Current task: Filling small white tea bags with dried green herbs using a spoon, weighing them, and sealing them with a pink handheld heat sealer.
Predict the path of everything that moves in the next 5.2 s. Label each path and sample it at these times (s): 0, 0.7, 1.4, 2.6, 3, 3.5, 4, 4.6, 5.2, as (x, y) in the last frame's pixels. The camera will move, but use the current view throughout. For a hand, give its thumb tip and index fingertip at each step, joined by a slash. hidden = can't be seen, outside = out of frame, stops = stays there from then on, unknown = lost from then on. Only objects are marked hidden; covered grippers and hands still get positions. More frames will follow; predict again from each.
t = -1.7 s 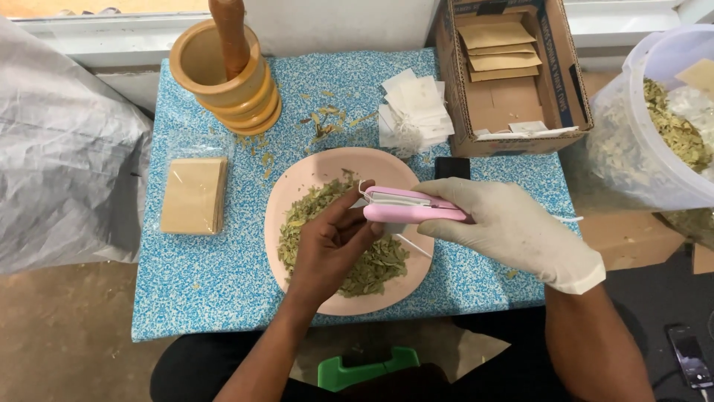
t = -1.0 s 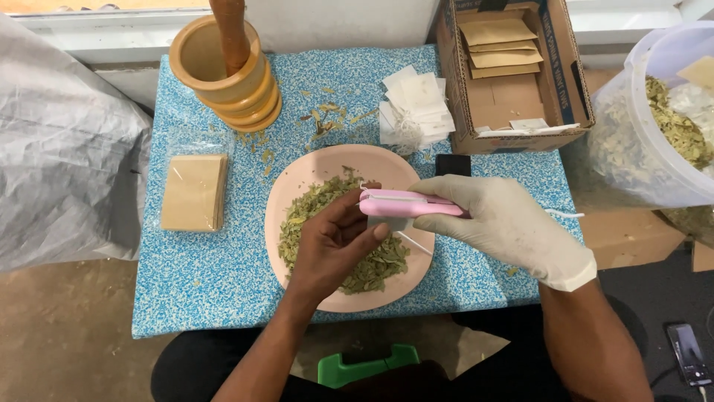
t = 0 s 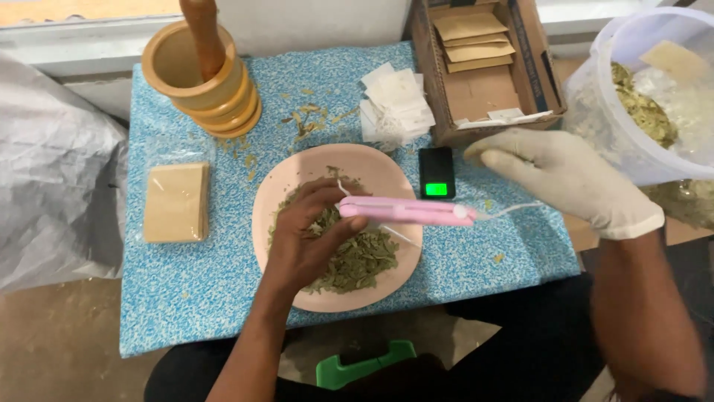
pink handheld heat sealer: (406, 211) (413, 225) (406, 217) (427, 169) (416, 177) (407, 188) (399, 180) (404, 175) (403, 177)
small white tea bag: hidden hidden hidden (391, 188) (384, 195) (378, 212) (375, 205) (383, 198) (379, 199)
left hand: (361, 222)/(360, 197) (369, 232)/(368, 208) (372, 227)/(367, 207) (364, 204)/(368, 176) (363, 206)/(369, 183) (363, 209)/(368, 190) (362, 192)/(364, 186) (372, 191)/(381, 190) (372, 187)/(378, 181)
right hand: (485, 157)/(466, 153) (488, 189)/(454, 191) (402, 249)/(381, 187) (425, 179)/(413, 176) (410, 188)/(399, 179) (399, 201)/(390, 186) (385, 197)/(389, 169) (392, 190)/(394, 167) (390, 188)/(390, 161)

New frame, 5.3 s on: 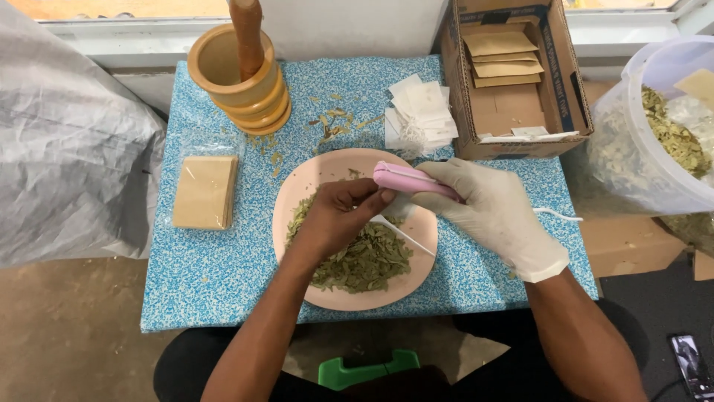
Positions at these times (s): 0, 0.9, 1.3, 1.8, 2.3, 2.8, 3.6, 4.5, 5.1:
pink handheld heat sealer: (425, 184) (423, 182) (423, 182) (422, 182) (421, 183) (420, 183) (421, 183) (525, 199) (525, 201)
small white tea bag: (399, 204) (394, 199) (396, 199) (397, 199) (397, 200) (397, 200) (397, 200) (381, 172) (387, 176)
left hand: (394, 193)/(399, 188) (383, 193)/(390, 178) (382, 192)/(391, 179) (384, 190)/(393, 182) (385, 192)/(392, 186) (385, 192)/(393, 185) (386, 190)/(392, 189) (361, 176)/(370, 168) (367, 181)/(373, 173)
right hand: (410, 193)/(414, 167) (409, 196)/(414, 171) (410, 192)/(411, 175) (410, 187)/(408, 179) (411, 188)/(407, 186) (408, 187)/(407, 178) (407, 187)/(408, 176) (517, 215)/(532, 204) (504, 204)/(525, 169)

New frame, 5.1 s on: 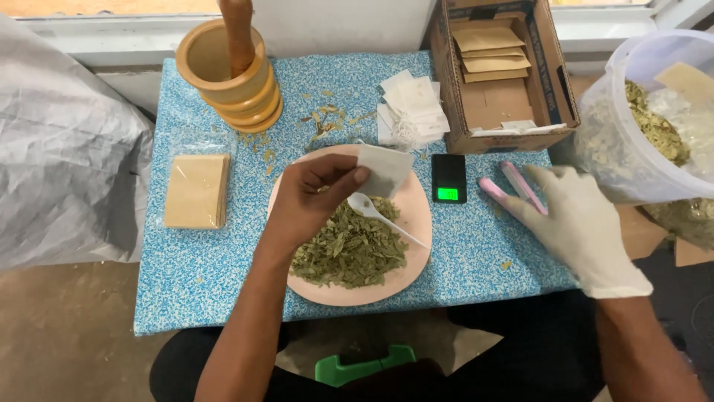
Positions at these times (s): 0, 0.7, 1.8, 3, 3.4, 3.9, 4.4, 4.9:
pink handheld heat sealer: (518, 193) (526, 209) stops
small white tea bag: (383, 171) (389, 195) (502, 80) hidden hidden hidden hidden hidden
small white tea bag: hidden hidden hidden hidden hidden hidden (423, 102) (391, 122)
left hand: (363, 176)/(369, 168) (377, 195)/(383, 196) (358, 176)/(369, 167) (347, 173)/(360, 162) (321, 174)/(328, 168) (302, 180)/(313, 176) (311, 182)/(319, 179) (339, 179)/(325, 138)
right hand: (497, 196)/(516, 163) (394, 191)/(369, 156) (519, 73)/(517, 81) (470, 137)/(475, 129) (476, 103)/(477, 91) (447, 107)/(421, 90) (443, 110)/(425, 98) (413, 132)/(394, 76)

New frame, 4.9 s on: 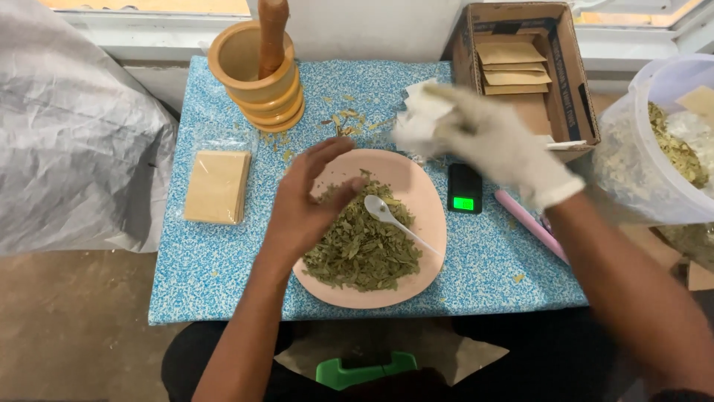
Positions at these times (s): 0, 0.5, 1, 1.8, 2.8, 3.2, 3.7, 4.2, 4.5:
small white tea bag: (416, 130) (382, 203) (382, 205) (318, 180) (355, 199) (336, 195) (307, 184) stops
left hand: (363, 182)/(352, 141) (375, 199)/(380, 190) (393, 227)/(385, 177) (308, 169)/(319, 157) (374, 215)/(370, 177) (346, 199)/(349, 177) (322, 192)/(320, 161) stops
right hand: (438, 141)/(423, 85) (390, 200)/(398, 166) (403, 202)/(393, 201) (404, 210)/(412, 200) (374, 211)/(366, 195) (376, 197)/(365, 181) (371, 235)/(369, 234) (381, 230)/(381, 226) (377, 217)/(375, 208)

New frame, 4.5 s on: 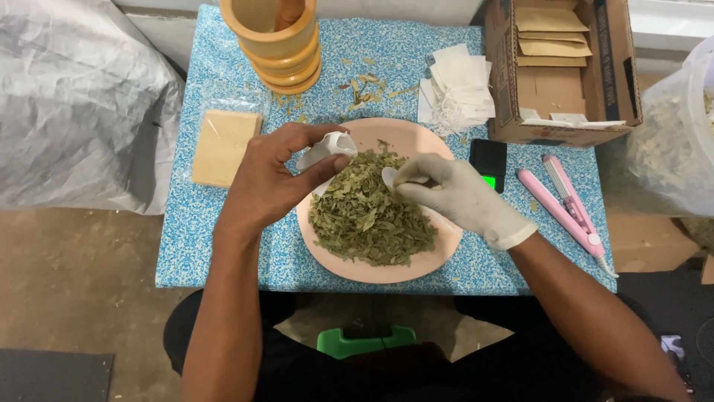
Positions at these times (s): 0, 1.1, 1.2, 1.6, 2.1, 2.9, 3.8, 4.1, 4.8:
small white tea bag: (328, 153) (322, 154) (321, 153) (321, 151) (337, 157) (339, 166) (356, 178) (374, 191) (384, 189)
white plastic spoon: (392, 178) (392, 178) (392, 178) (392, 178) (425, 195) (475, 199) (475, 189) (504, 171) (453, 173)
left hand: (345, 163)/(343, 131) (337, 165)/(337, 138) (336, 162)/(335, 135) (336, 159)/(337, 134) (355, 163)/(357, 140) (357, 172)/(356, 151) (379, 190)/(378, 158) (395, 203)/(397, 179) (387, 210)/(399, 157)
right hand: (395, 192)/(393, 182) (361, 123)/(369, 117) (363, 122)/(366, 115) (413, 155)/(417, 163) (421, 210)/(428, 201) (531, 187)/(509, 198) (478, 189)/(457, 182) (501, 172)/(475, 165) (491, 159)/(463, 160)

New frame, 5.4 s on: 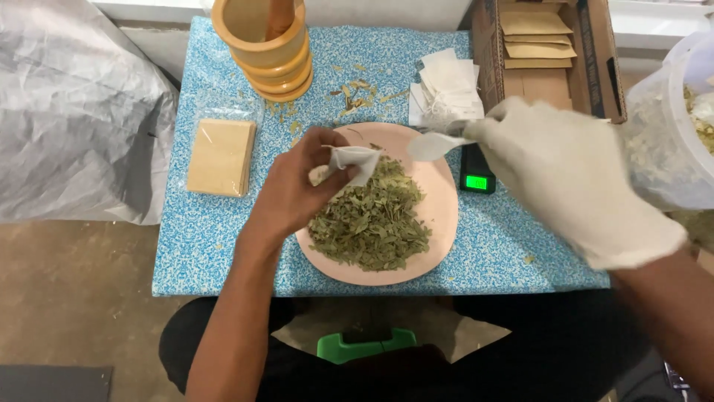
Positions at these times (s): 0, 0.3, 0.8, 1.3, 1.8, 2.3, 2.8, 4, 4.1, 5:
small white tea bag: (354, 163) (355, 169) (351, 177) (370, 177) (390, 191) (384, 187) (376, 186) (345, 178) (346, 177) (366, 190)
white plastic spoon: (452, 142) (442, 164) (434, 175) (447, 153) (431, 166) (429, 174) (425, 177) (450, 177) (441, 188) (449, 171)
left hand: (355, 171)/(343, 151) (345, 165)/(350, 157) (337, 169)/(344, 129) (358, 165)/(372, 141) (377, 184)/(399, 160) (393, 201)/(399, 154) (383, 200)/(391, 155) (357, 189)/(360, 152) (360, 188)/(361, 153) (379, 204)/(382, 157)
right hand: (475, 130)/(485, 138) (464, 155)/(468, 168) (449, 175)/(440, 172) (473, 153)/(451, 147) (448, 164)/(435, 155) (423, 160)/(490, 179) (444, 179)/(440, 168) (481, 180)/(457, 175) (456, 186)/(447, 181) (479, 172)/(456, 163)

